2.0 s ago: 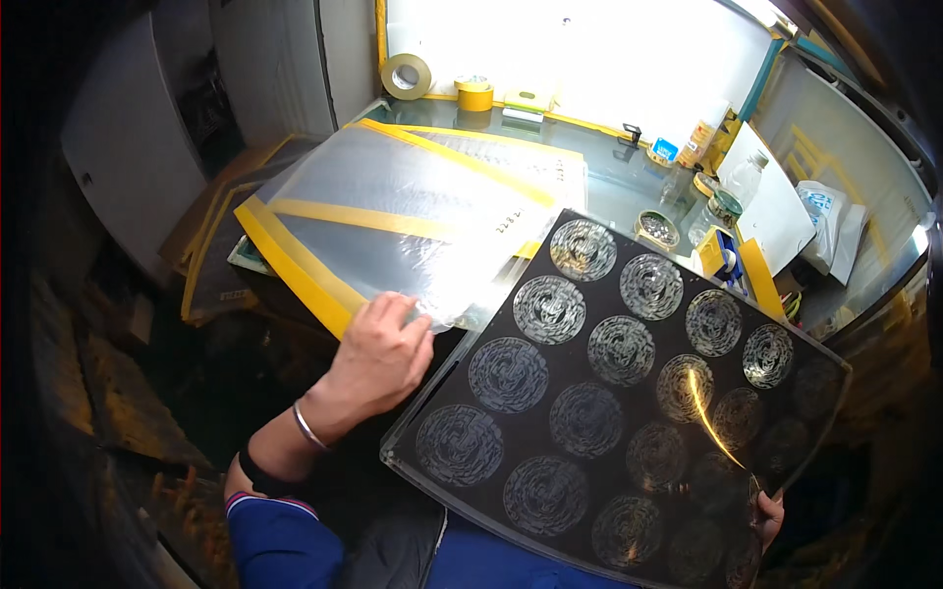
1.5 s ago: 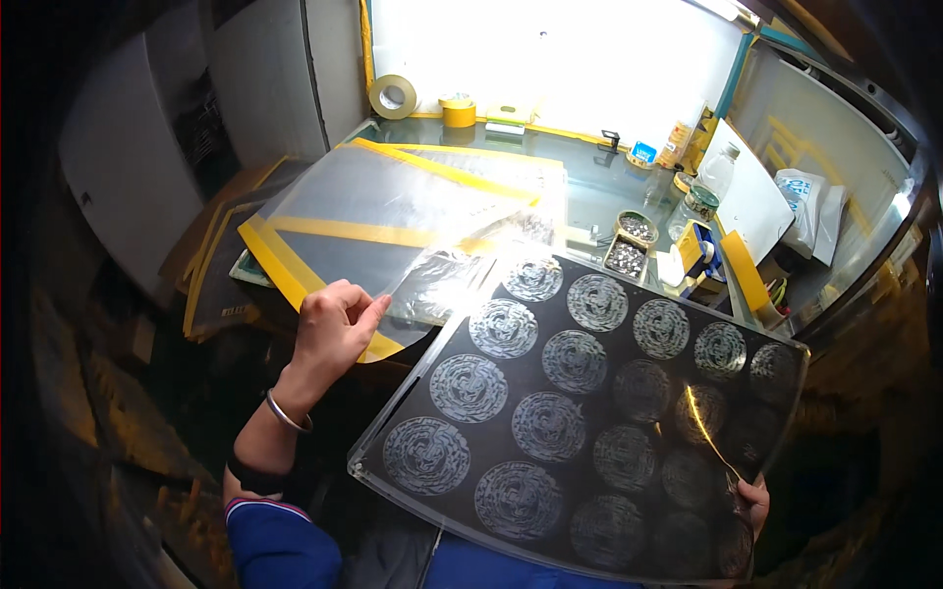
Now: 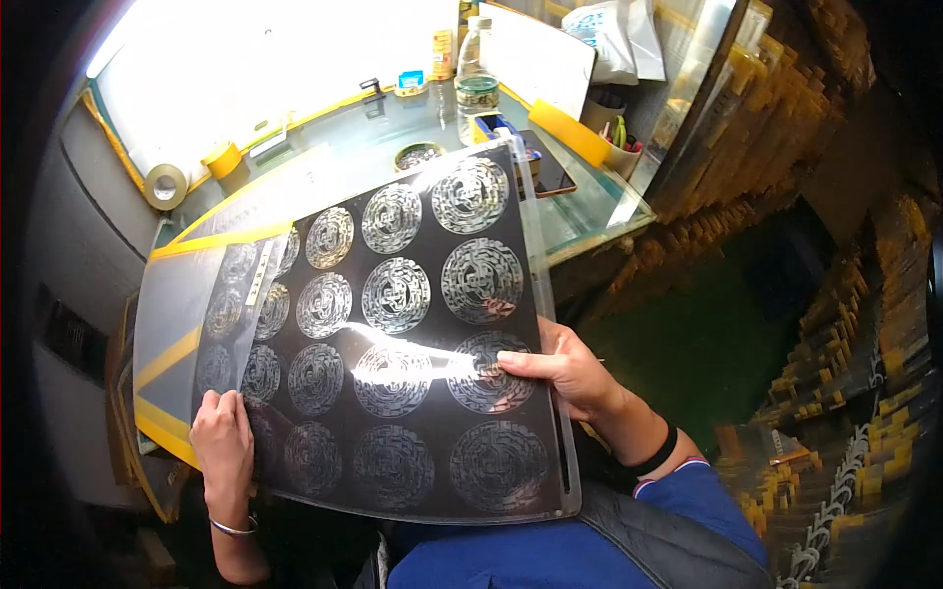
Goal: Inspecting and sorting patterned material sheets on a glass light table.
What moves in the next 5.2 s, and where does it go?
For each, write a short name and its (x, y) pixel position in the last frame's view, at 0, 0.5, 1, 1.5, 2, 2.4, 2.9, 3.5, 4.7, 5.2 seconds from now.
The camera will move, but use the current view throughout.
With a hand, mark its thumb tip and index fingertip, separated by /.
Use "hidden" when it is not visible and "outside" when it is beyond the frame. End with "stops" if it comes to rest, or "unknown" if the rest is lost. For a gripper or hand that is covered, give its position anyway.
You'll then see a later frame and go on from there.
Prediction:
black film sheets with circular patterns: (376, 339) (357, 342) (231, 345) (203, 346) (210, 347) (156, 372) (89, 405) (135, 437) stops
yellow-edged clear plastic sleeve labeled 22821: (199, 331) (212, 339) (236, 344) (206, 345) (214, 348) (160, 373) (90, 405) (133, 422) stops
yellow-edged clear plastic sleeve labeled 22820: (265, 206) (265, 206) (265, 206) (265, 206) (265, 206) (265, 206) (265, 206) (265, 206) (230, 276) (243, 316)
stack of gray lace-patterned film sheets: hidden hidden hidden (298, 252) (298, 252) (298, 252) (298, 252) (298, 252) (223, 272) (238, 315)
left hand: (234, 400)/(231, 409) (259, 398)/(259, 397) (329, 400)/(317, 385) (258, 494)/(249, 491) (254, 421)/(299, 424) (171, 483)/(166, 471) (114, 486)/(112, 481) (229, 503)/(231, 502) (282, 328)/(289, 315) (326, 405)/(308, 380)
right hand: (505, 358)/(486, 327) (494, 362)/(476, 331) (295, 338)/(288, 333) (341, 293)/(327, 275) (359, 295)/(349, 289) (371, 299)/(362, 294) (384, 275)/(378, 270) (383, 271)/(378, 265) (367, 267)/(364, 239) (370, 268)/(363, 240)

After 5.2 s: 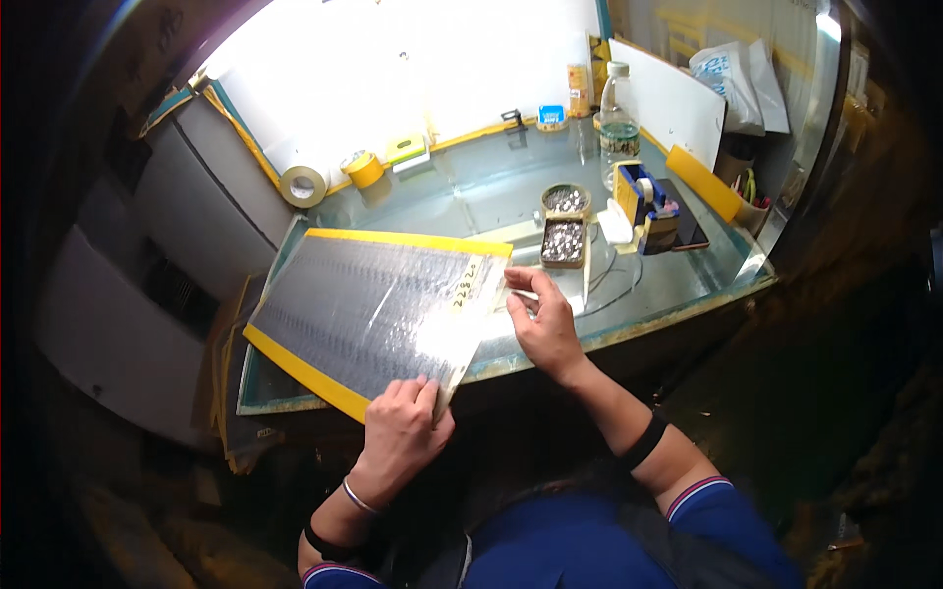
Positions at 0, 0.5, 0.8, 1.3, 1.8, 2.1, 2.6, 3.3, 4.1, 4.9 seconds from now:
yellow-edged clear plastic sleeve labeled 22820: (380, 317) (371, 321) (365, 325) (367, 326) (373, 328) (385, 329) (381, 327) (413, 342) (449, 326) (385, 331)
stack of gray lace-patterned film sheets: (380, 317) (367, 326) (366, 327) (371, 327) (377, 328) (385, 329) (377, 328) (386, 354) (462, 332) (515, 316)
left hand: (447, 413)/(436, 388) (408, 432)/(406, 429) (407, 431)/(404, 430) (409, 429)/(405, 429) (422, 433)/(419, 431) (457, 439)/(440, 425) (453, 411)/(444, 413) (307, 382)/(285, 382) (246, 358)/(256, 350) (303, 385)/(310, 385)
right hand: (515, 299)/(512, 272) (529, 285)/(528, 255) (516, 296)/(509, 279) (498, 321)/(482, 311) (492, 335)/(487, 323) (501, 332)/(490, 327) (493, 349)/(473, 324) (516, 364)/(511, 356) (659, 360)/(646, 315) (713, 341)/(705, 295)

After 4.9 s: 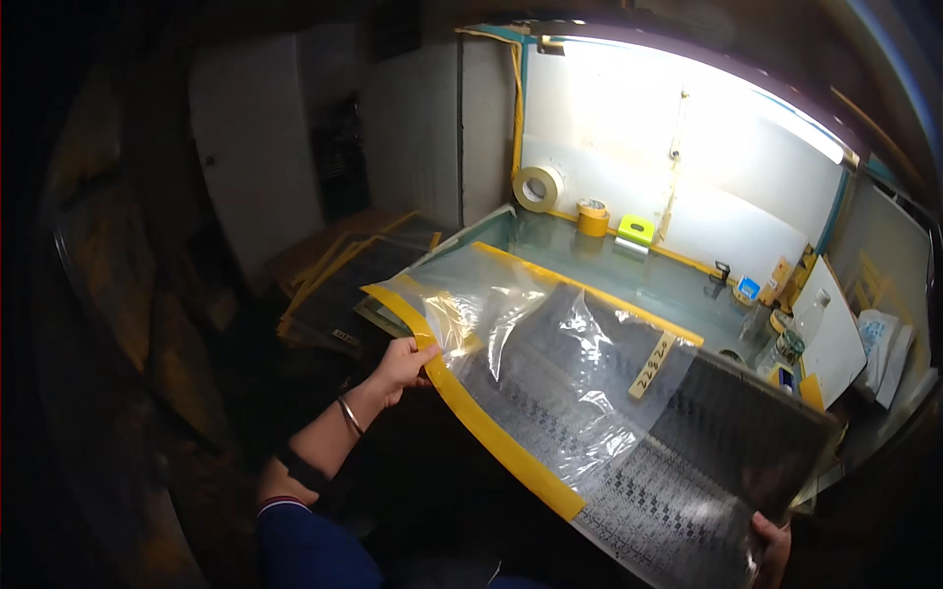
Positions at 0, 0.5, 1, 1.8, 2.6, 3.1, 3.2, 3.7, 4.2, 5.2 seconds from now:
yellow-edged clear plastic sleeve labeled 22820: (523, 353) (462, 273) (492, 315) (536, 297) stops
stack of gray lace-patterned film sheets: (641, 420) hidden hidden hidden (561, 444) (502, 323) (536, 358) (547, 365) (545, 363) (559, 387)
left hand: (433, 341)/(435, 345) (370, 261)/(374, 263) (441, 296)/(449, 301) (503, 314)/(510, 322) (423, 395)/(439, 381) (403, 373)/(402, 350) (456, 400)/(458, 389) (490, 423)/(507, 435) (431, 399)/(429, 397) (441, 390)/(470, 410)

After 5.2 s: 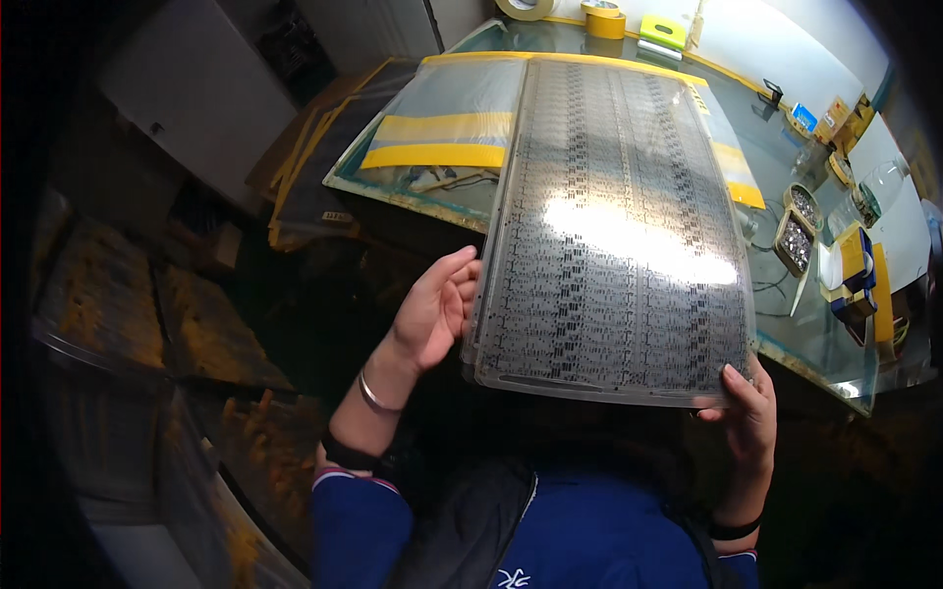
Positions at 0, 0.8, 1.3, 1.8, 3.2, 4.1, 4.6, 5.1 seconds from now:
stack of gray lace-patterned film sheets: (619, 228) (636, 181) (663, 170) (670, 165) (637, 156) (649, 155) (655, 151) (661, 158)
left hand: (459, 253)/(503, 273) (495, 236)/(509, 221) (622, 241)/(636, 270) (675, 305)/(676, 263) (658, 259)/(660, 254) (668, 258)/(683, 245) (668, 303)/(686, 260) (629, 214)/(642, 199)
right hand: (733, 366)/(720, 343) (788, 246)/(766, 215) (726, 286)/(729, 254) (725, 290)/(728, 269) (728, 296)/(730, 278) (725, 304)/(726, 293) (721, 311)/(727, 278) (699, 308)/(702, 289)

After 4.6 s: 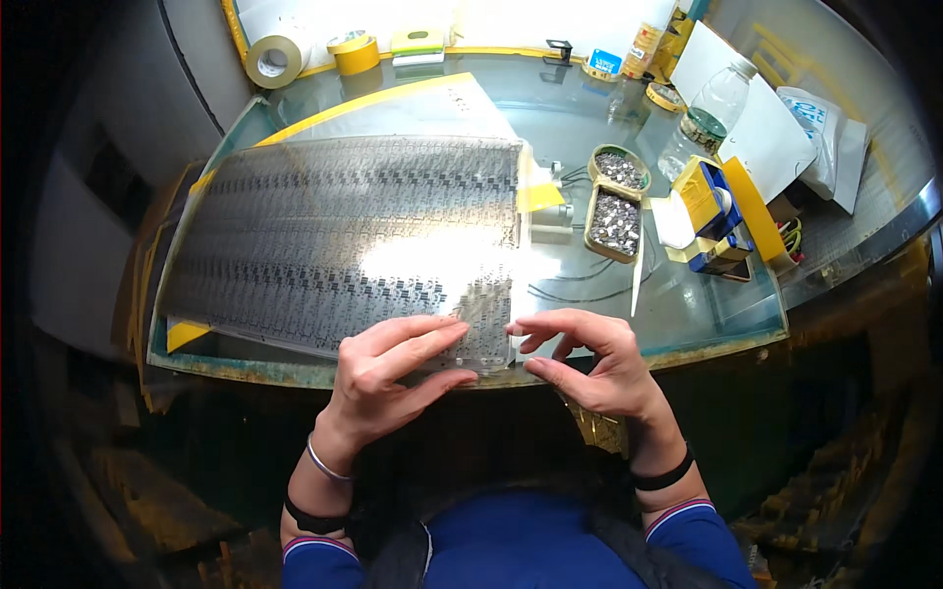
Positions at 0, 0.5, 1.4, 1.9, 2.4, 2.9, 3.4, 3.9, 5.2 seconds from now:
translucent lace-patterned film sheet: hidden (331, 230) (334, 358) (328, 356) (277, 343) (396, 221) (415, 231) (417, 238) (387, 230)
left hand: (467, 379)/(462, 330) (364, 324)/(362, 309) (295, 533)/(294, 532) (285, 535)/(286, 535) (154, 509)/(115, 469) (406, 423)/(386, 392) (458, 403)/(440, 344) (495, 394)/(511, 385) (497, 360)/(496, 348)
right hand: (535, 361)/(523, 326) (508, 365)/(502, 345) (519, 400)/(536, 397) (508, 430)/(520, 435) (441, 372)/(403, 348) (527, 273)/(504, 247) (526, 284)/(505, 250) (534, 285)/(512, 261) (526, 338)/(513, 355)

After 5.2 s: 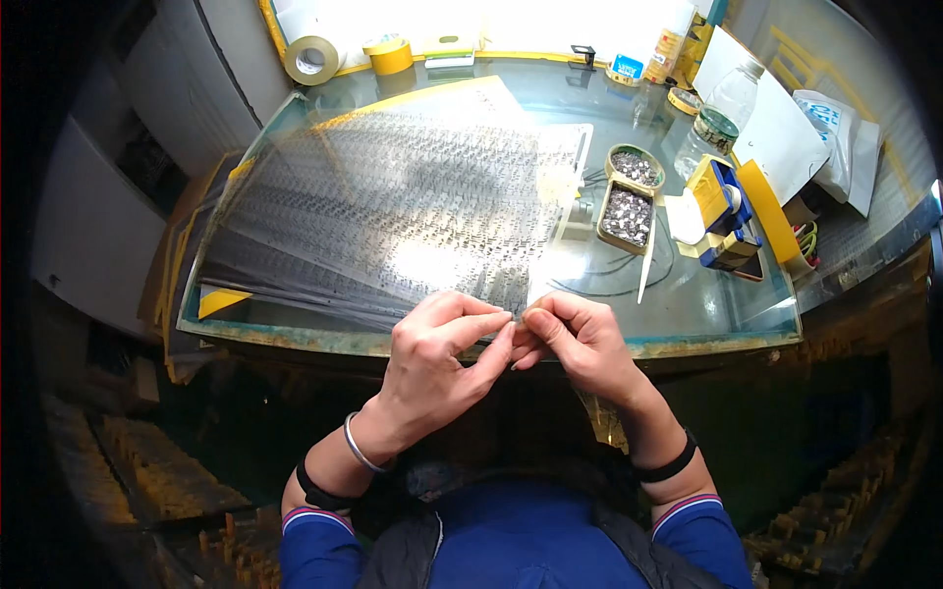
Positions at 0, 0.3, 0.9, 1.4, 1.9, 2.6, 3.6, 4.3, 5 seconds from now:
translucent lace-patterned film sheet: (410, 209) (414, 202) (374, 208) (401, 210) (413, 207) (418, 202) (401, 221) stops
left hand: (503, 331)/(503, 320) (513, 333)/(509, 323) (533, 326)/(511, 333) (516, 323)/(517, 320) (525, 327)/(513, 327) (508, 316)/(502, 307) (484, 413)/(487, 412) (487, 409)/(494, 394) unknown
right hand: (532, 315)/(520, 331) (525, 320)/(522, 337) (538, 318)/(534, 325) (533, 312)/(522, 330) (528, 316)/(521, 328) (532, 308)/(517, 323) (506, 420)/(505, 401) (515, 405)/(535, 385) (514, 405)/(531, 386)

